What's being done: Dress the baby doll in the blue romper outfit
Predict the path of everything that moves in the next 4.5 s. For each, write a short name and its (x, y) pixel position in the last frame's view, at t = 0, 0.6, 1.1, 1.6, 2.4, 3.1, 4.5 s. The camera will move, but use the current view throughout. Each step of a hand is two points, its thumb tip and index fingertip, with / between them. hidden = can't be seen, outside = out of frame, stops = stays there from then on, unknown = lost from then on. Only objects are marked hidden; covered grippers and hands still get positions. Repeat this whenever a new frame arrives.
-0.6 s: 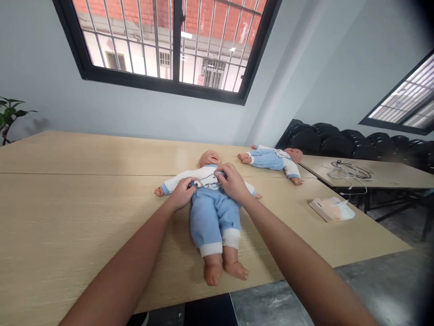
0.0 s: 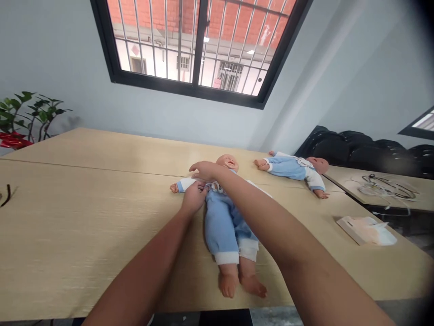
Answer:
baby doll in blue and white romper: (226, 206) (228, 204) (243, 217) (245, 216) (249, 216) (242, 219) (241, 218)
left hand: (208, 187)/(206, 187) (207, 192)/(207, 192) (223, 197)/(220, 195) (216, 191)/(217, 188) (220, 194)/(222, 193) (216, 189)/(217, 188) (224, 197)/(214, 206)
right hand: (195, 176)/(190, 172) (209, 167)/(203, 156) (210, 175)/(211, 158) (229, 169)/(228, 152) (238, 180)/(226, 171) (228, 189)/(219, 192) (220, 189)/(226, 192)

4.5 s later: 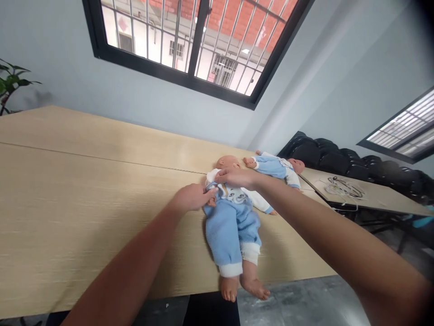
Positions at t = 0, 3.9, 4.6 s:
baby doll in blue and white romper: (232, 210) (224, 203) (225, 204)
left hand: (217, 190)/(207, 199) (199, 189)/(188, 192) (232, 183)/(235, 180)
right hand: (215, 182)/(219, 185) (269, 212)/(259, 209) (260, 208)/(262, 205)

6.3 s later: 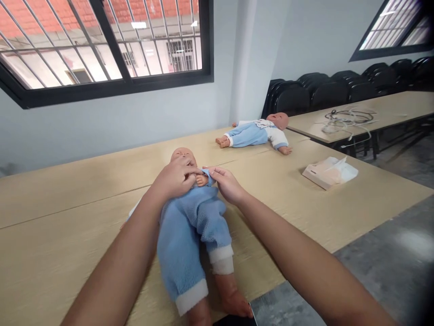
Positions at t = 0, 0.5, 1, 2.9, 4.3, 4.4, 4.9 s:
baby doll in blue and white romper: (190, 208) (191, 208) (192, 210) (198, 204) (198, 199) (196, 199) (200, 202)
left hand: (198, 173)/(204, 174) (204, 183)/(208, 174) (206, 187)/(208, 185) (188, 158)/(188, 152) (243, 236)/(252, 204) (244, 253)/(250, 220) (193, 262)/(188, 240)
right hand: (207, 170)/(203, 172) (212, 167)/(210, 170) (213, 170)/(216, 177) (225, 163)/(223, 170) (228, 163)/(220, 181) (226, 168)/(221, 177) (237, 170)/(233, 159)

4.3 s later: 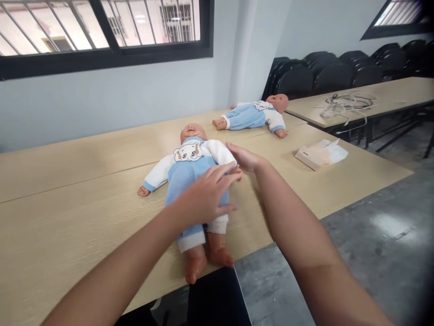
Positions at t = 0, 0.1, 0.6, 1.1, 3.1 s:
baby doll in blue and white romper: (193, 177) (192, 177) (195, 179) (187, 183) (192, 183)
left hand: (234, 207)/(244, 178) (234, 222)/(242, 193) (187, 229)/(182, 211) (177, 251)/(179, 240) (184, 206)/(172, 184)
right hand: (223, 142)/(215, 160) (222, 147)/(217, 156) (233, 148)/(229, 139) (217, 221)/(213, 221) (217, 212)/(216, 185)

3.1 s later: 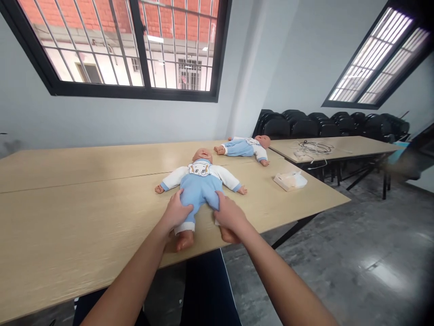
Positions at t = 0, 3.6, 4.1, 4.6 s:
left hand: (192, 204)/(183, 188) (177, 182)/(181, 194) stops

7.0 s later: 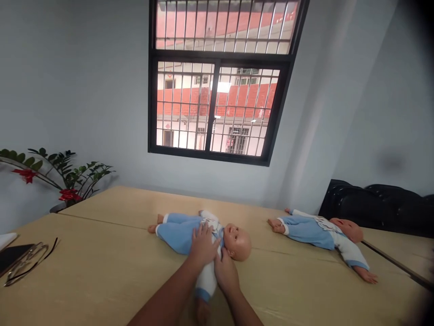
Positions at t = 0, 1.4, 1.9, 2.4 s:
baby doll in blue and white romper: (197, 235) (138, 197) stops
left hand: (219, 239)/(213, 226) (150, 196)/(146, 193) unknown

